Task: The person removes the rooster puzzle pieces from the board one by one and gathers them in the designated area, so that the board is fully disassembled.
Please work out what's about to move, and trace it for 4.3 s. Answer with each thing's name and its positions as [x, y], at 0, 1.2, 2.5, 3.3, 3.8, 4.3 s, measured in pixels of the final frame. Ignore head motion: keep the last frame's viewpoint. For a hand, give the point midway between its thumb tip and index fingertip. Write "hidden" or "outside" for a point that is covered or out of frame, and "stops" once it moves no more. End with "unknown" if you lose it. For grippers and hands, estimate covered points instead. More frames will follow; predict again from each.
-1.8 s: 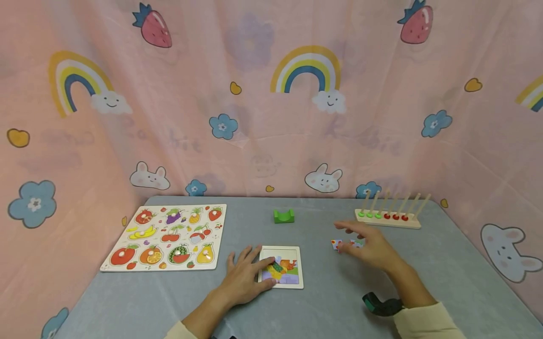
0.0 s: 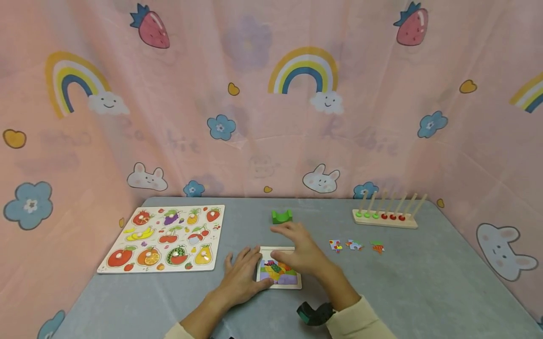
purple and green jigsaw piece with dark rooster tail: [269, 266] [269, 266] [268, 267] [272, 260] [286, 254] [306, 252]
right hand: [278, 241] [275, 264] [274, 269] [278, 258] [291, 254] [311, 252]

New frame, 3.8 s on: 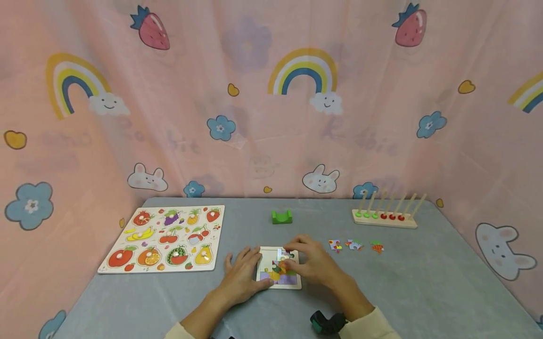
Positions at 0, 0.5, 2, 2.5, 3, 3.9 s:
purple and green jigsaw piece with dark rooster tail: [286, 254] [305, 252] [340, 258] [339, 263] stops
right hand: [291, 254] [311, 252] [347, 255] [347, 260] [347, 257] [339, 242]

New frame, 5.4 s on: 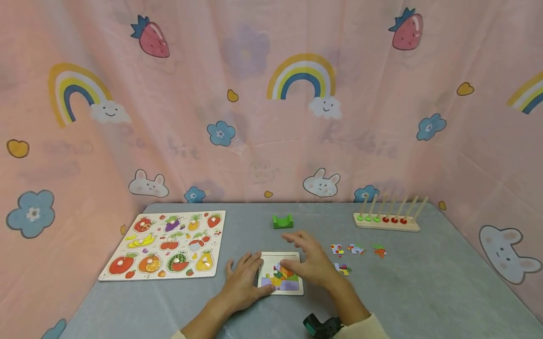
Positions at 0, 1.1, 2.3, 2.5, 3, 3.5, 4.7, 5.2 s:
green and orange jigsaw piece with rooster body: [281, 272] [281, 272] [280, 270] [281, 270] [281, 268] [292, 264] [342, 258] [356, 259]
right hand: [288, 248] [284, 266] [286, 264] [286, 264] [288, 262] [300, 256] [350, 252] [365, 253]

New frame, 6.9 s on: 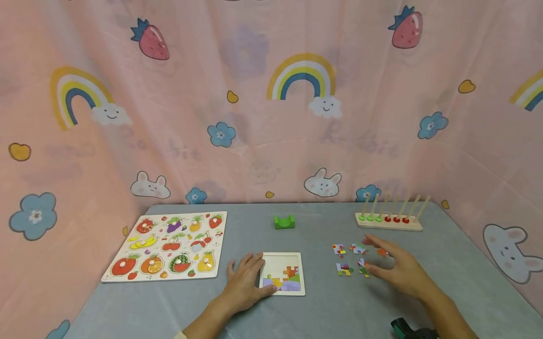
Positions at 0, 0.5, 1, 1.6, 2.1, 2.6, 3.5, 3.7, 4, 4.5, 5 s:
right hand: [369, 248] [350, 245] [329, 242] [312, 245] [303, 247] [299, 257] [295, 272] [295, 272] [297, 272] [298, 271] [298, 265]

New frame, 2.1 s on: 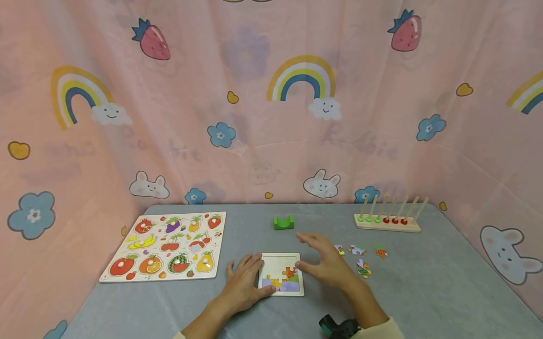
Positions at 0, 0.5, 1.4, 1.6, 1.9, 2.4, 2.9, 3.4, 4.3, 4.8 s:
orange jigsaw piece with rooster chest: [290, 273] [290, 273] [290, 274] [290, 272] [290, 273] [290, 272] [289, 270] [292, 264] [312, 257] [326, 256]
right hand: [303, 248] [298, 257] [294, 273] [294, 273] [296, 273] [297, 271] [297, 265] [302, 258] [323, 251] [338, 250]

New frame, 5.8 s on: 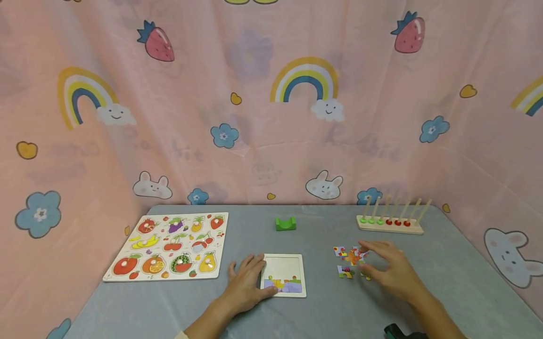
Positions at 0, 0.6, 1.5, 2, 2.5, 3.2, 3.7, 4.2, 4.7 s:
orange jigsaw piece with rooster chest: [356, 257] [368, 259] [382, 264] [386, 270] stops
right hand: [364, 253] [377, 253] [393, 257] [393, 262] [393, 257] [378, 249] [362, 247] [343, 247] [323, 247]

